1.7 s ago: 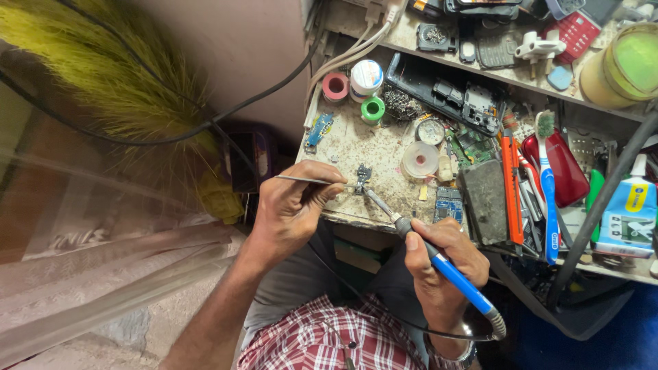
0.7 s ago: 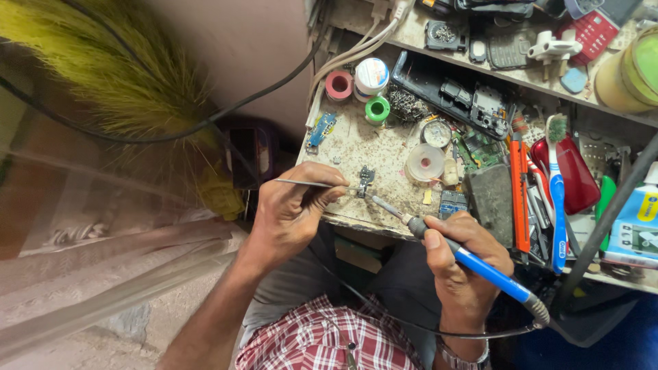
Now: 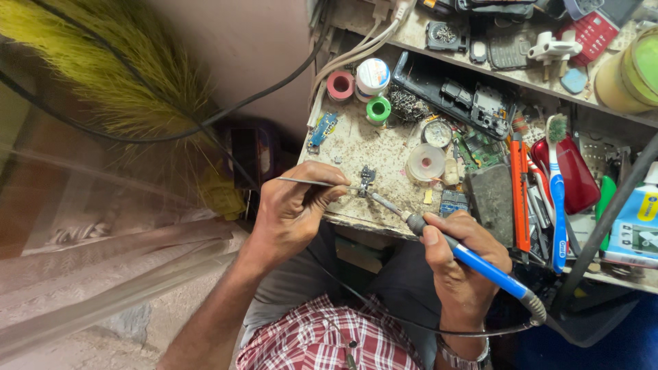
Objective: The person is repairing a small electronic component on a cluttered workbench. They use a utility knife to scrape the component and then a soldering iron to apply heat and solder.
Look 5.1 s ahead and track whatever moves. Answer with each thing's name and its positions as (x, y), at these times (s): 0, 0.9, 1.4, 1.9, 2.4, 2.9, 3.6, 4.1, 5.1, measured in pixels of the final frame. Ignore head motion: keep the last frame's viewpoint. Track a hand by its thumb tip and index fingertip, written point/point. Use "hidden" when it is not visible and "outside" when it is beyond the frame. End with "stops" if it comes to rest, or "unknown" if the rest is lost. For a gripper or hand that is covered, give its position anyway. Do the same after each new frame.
blue-handled soldering iron: (461, 253) (460, 254) (459, 253) (457, 254) (463, 300) (452, 319) (461, 257) stops
right hand: (427, 229)/(430, 216) (427, 229)/(430, 216) (426, 228)/(430, 215) (426, 228)/(429, 216) (439, 269)/(449, 247) (435, 290)/(443, 274) (432, 222)/(432, 227) stops

